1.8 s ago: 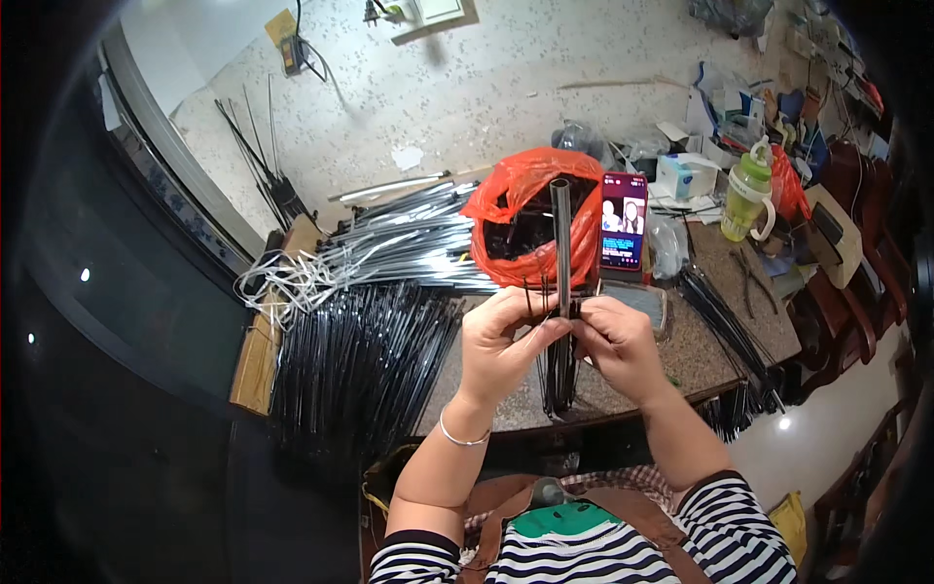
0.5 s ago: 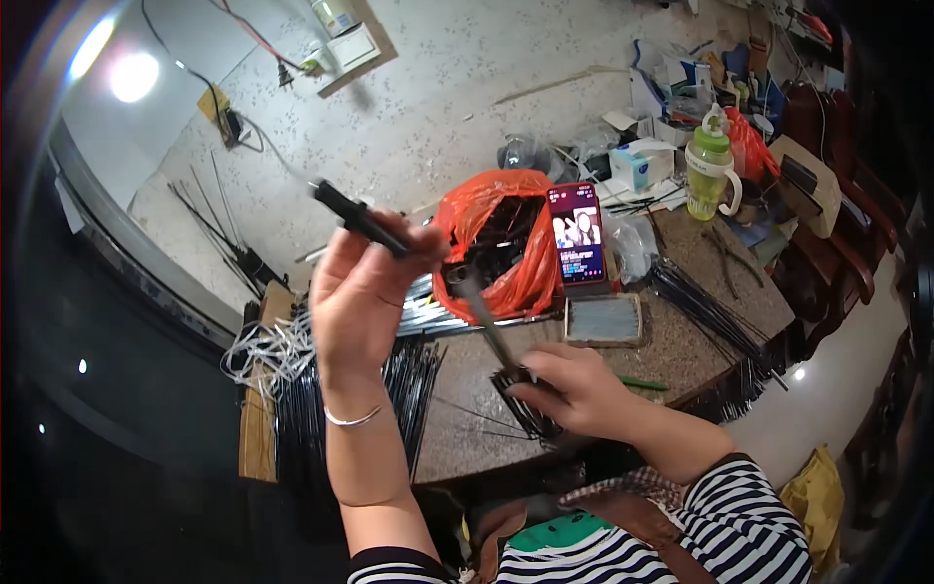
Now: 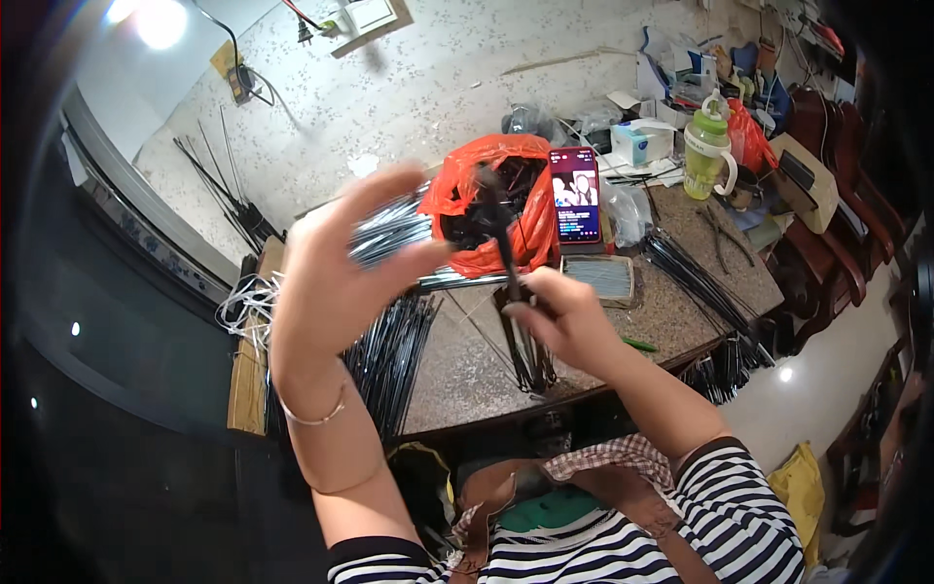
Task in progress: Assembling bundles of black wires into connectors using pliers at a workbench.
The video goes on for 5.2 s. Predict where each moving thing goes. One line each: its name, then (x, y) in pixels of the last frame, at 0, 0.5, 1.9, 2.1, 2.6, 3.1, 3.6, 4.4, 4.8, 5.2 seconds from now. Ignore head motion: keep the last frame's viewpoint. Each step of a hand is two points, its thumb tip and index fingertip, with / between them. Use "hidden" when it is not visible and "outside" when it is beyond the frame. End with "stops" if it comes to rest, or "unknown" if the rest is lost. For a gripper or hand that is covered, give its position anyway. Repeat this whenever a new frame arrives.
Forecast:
metal umbrella shaft with black ribs: (518, 299) (464, 326) (522, 345) (517, 347) (508, 342) (499, 357) (453, 400) (464, 368) (463, 366) (456, 396)
black plastic runner sleeve: (495, 212) (455, 294) (523, 339) (517, 341) (505, 339) (499, 353) (456, 396) (461, 366) (460, 365) (455, 396)
left hand: (430, 279)/(392, 191) (476, 353)/(438, 310) (406, 399)/(410, 390) (510, 374)/(504, 362) (501, 364)/(489, 353) (495, 385)/(484, 376) (456, 424)/(447, 415) (478, 399)/(458, 364) (490, 390)/(485, 364) (523, 414)/(509, 391)
right hand: (519, 335)/(526, 310) (494, 374)/(503, 344) (539, 371)/(529, 334) (540, 371)/(531, 335) (530, 369)/(531, 345) (520, 385)/(517, 365) (480, 422)/(478, 408) (497, 387)/(498, 374) (498, 386)/(496, 376) (488, 406)/(500, 368)

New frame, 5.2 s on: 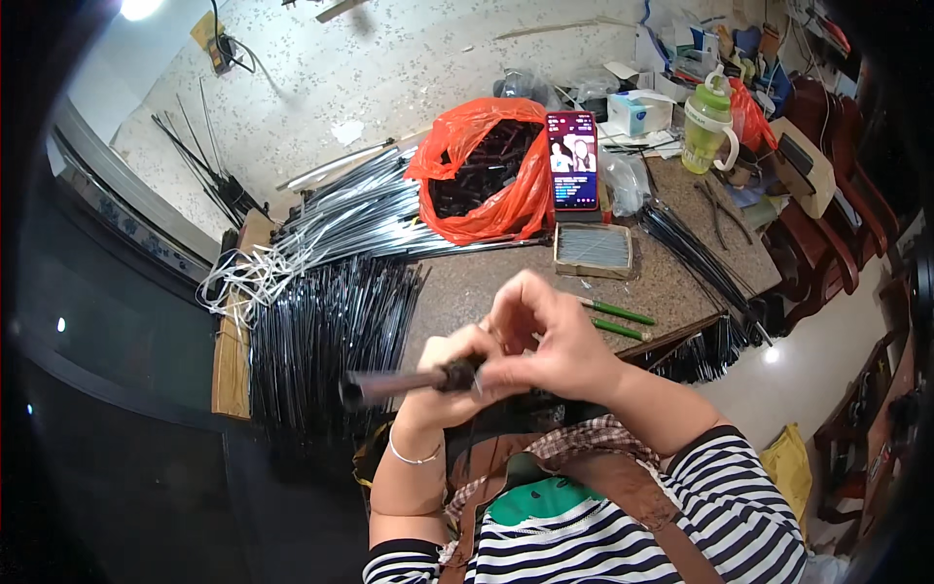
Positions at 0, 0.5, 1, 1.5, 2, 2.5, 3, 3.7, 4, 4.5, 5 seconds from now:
metal umbrella shaft with black ribs: (457, 375) (452, 395) (378, 374) (351, 419) (352, 432) (330, 464) (358, 436) (362, 436) (361, 440) (409, 409) (600, 368)
black plastic runner sleeve: (455, 375) (451, 394) (375, 373) (349, 416) (350, 430) (329, 463) (357, 434) (360, 436) (360, 438) (408, 407) hidden
green-handled pliers: (604, 315) (604, 315) (575, 330) (509, 407) (510, 448) (521, 444) (526, 421) (528, 420) (537, 412) (570, 323) hidden
left hand: (534, 396)/(516, 369) (504, 379)/(472, 325) (448, 390)/(427, 329) (425, 490)/(378, 355) (399, 507)/(399, 372) (354, 500)/(383, 459) (430, 500)/(405, 432) (424, 453)/(408, 426) (418, 452)/(403, 430) (466, 405)/(451, 390) (650, 475)/(663, 422)
right hand: (494, 387)/(508, 342) (497, 424)/(500, 407) (625, 396)/(608, 356) (567, 481)/(570, 467) (534, 512)/(529, 515) (516, 544)/(500, 521) (516, 518)/(500, 485) (492, 523)/(494, 521) (482, 492)/(481, 480) (580, 378)/(602, 363) (602, 334)/(586, 331)

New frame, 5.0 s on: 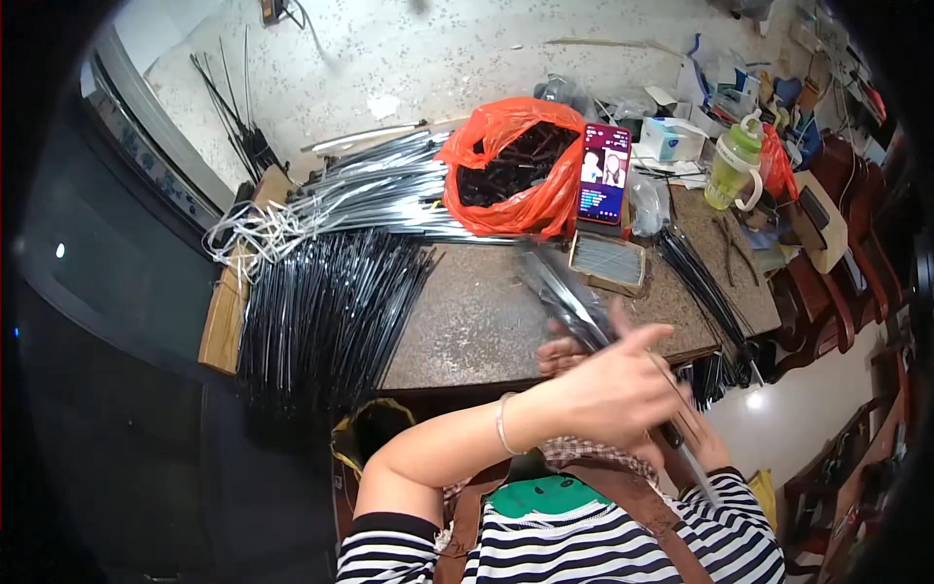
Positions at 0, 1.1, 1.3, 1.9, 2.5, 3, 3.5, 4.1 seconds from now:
bundle of black umbrella ribs: hidden hidden hidden hidden (300, 204) (556, 323) (519, 318) (522, 379)
left hand: (654, 459)/(673, 406) outside (416, 350)/(409, 331) (325, 316)/(311, 311) (331, 223)/(310, 231) (568, 335)/(569, 300) (546, 435)/(545, 445) (541, 510)/(535, 508)
right hand: (616, 320)/(597, 318) (586, 331)/(591, 295) (580, 348)/(574, 323) (578, 343)/(570, 319) (627, 345)/(626, 322) (519, 366)/(536, 272) (509, 283)/(537, 241) (543, 430)/(541, 450)

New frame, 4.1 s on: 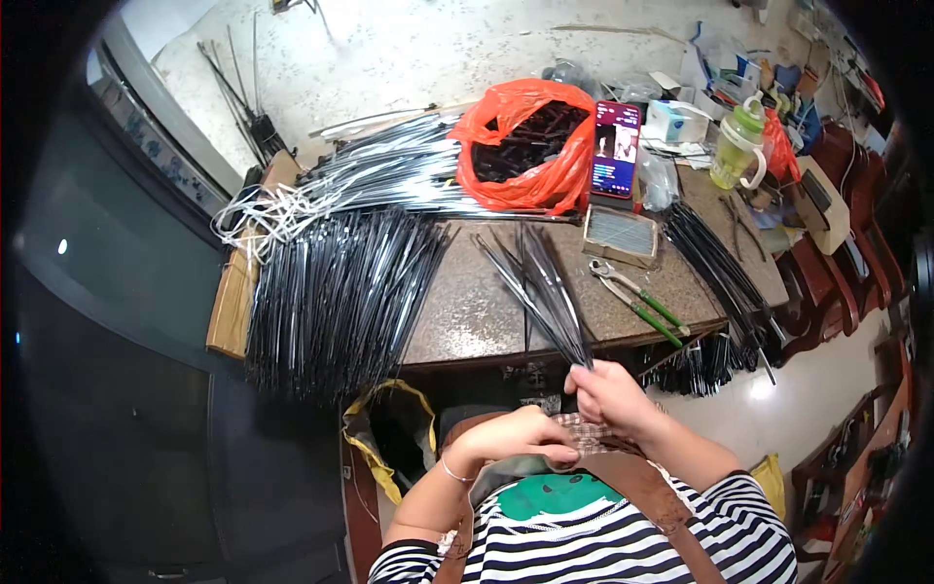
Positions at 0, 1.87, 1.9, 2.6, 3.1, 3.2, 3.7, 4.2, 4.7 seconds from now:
bundle of black umbrella ribs: (562, 328) (538, 316) (542, 316) (499, 367) (534, 316) (553, 322) (555, 283) (542, 291) (540, 282)
left hand: (585, 466)/(576, 467) (474, 277)/(459, 243) (470, 275)/(459, 242) (296, 194)/(312, 177) (553, 404)/(566, 400) (585, 412)/(597, 406) (562, 333)/(561, 320) (564, 311)/(572, 296) (563, 306)/(571, 291)
right hand: (584, 383)/(581, 405) (594, 390)/(577, 379) (598, 388)/(581, 377) (518, 419)/(525, 428) (513, 281)/(499, 254) (530, 264)/(524, 278) (567, 235)/(560, 246) (560, 300)/(547, 270) (536, 285)/(522, 257)

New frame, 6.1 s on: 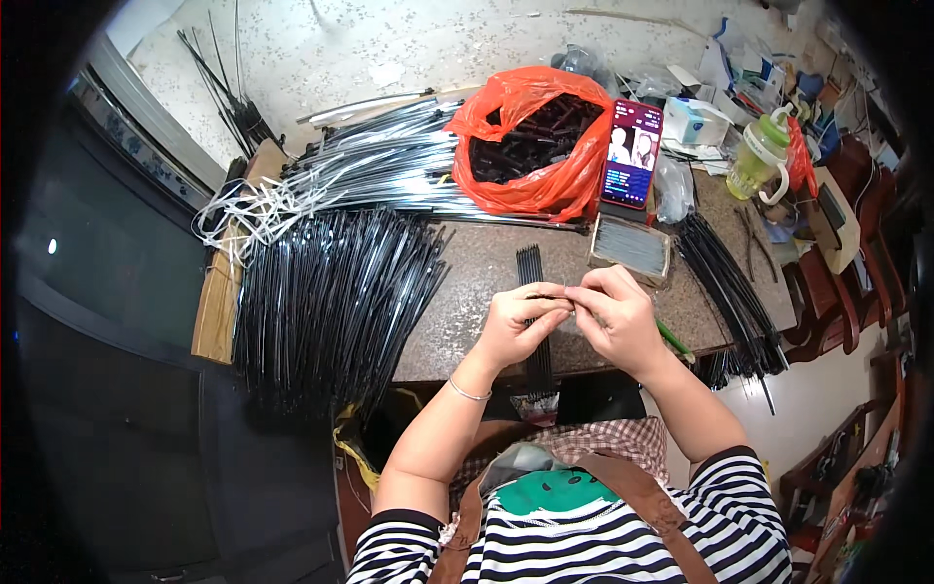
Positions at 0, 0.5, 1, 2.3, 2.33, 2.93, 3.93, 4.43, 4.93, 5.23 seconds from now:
bundle of black umbrella ribs: (536, 318) (536, 318) (543, 326) (553, 418) (549, 417) (529, 404) (530, 401) (457, 371) (532, 255) (525, 256)
thin silver tie wire: (568, 302) hidden hidden (556, 467) (554, 474) (512, 491) (512, 488) (368, 361) (499, 201) (490, 212)
thin silver tie wire: hidden hidden hidden hidden hidden (586, 329) (590, 329) (553, 365) hidden hidden
left hand: (573, 331)/(580, 322) (579, 337)/(583, 329) (557, 361)/(558, 346) (570, 455)/(585, 405) (564, 453)/(578, 405) (552, 427)/(561, 391) (550, 417)/(562, 392) (529, 402)/(544, 395) (581, 274)/(583, 289) (575, 274)/(580, 285)
right hand: (591, 324)/(587, 309) (585, 321)/(574, 299) (562, 343)/(543, 323) (669, 272)/(671, 270) (663, 279)/(664, 276) (605, 355)/(604, 347) (617, 355)/(608, 344) (584, 376)/(567, 355) (656, 131)/(657, 99) (693, 150)/(694, 125)

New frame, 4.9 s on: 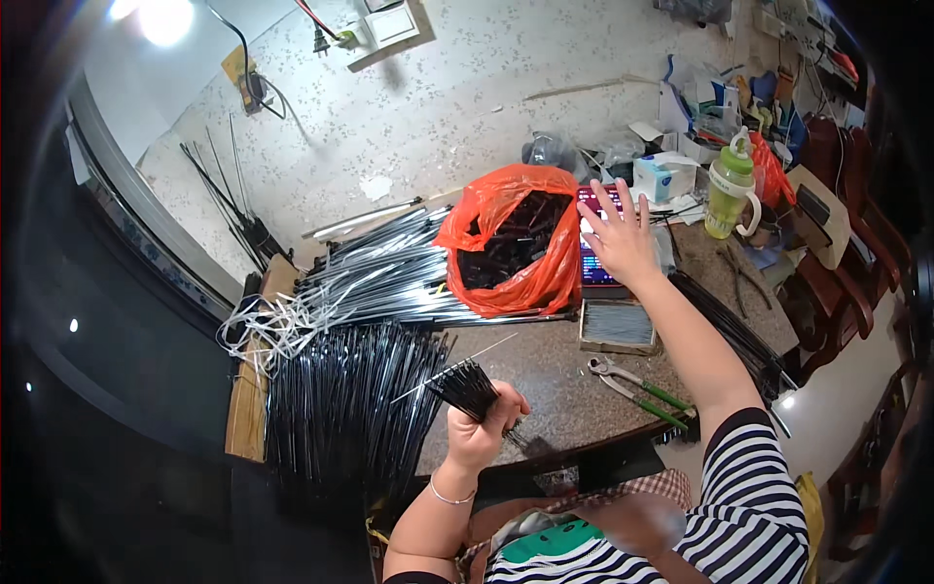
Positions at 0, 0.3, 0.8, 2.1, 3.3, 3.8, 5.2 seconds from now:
bundle of black umbrella ribs: (482, 401) (479, 401) (494, 396) (500, 401) (533, 393) (502, 384) (506, 357)
thin silver tie wire: (454, 366) (450, 373) (464, 375) (471, 382) hidden (537, 358) (541, 333)
thin silver tie wire: hidden hidden hidden hidden hidden (445, 422) (450, 379)
left hand: (516, 411)/(525, 417) (515, 409)/(525, 413) (530, 410)/(539, 411) (537, 416)/(544, 414) (548, 421)/(553, 407) (415, 293)/(410, 273) (452, 265)/(445, 250)
right hand: (597, 244)/(593, 214) (631, 254)/(627, 231) (644, 298)/(638, 282) (649, 298)/(643, 283) (544, 401)/(524, 372) (538, 389)/(522, 365) (544, 367)/(528, 353)

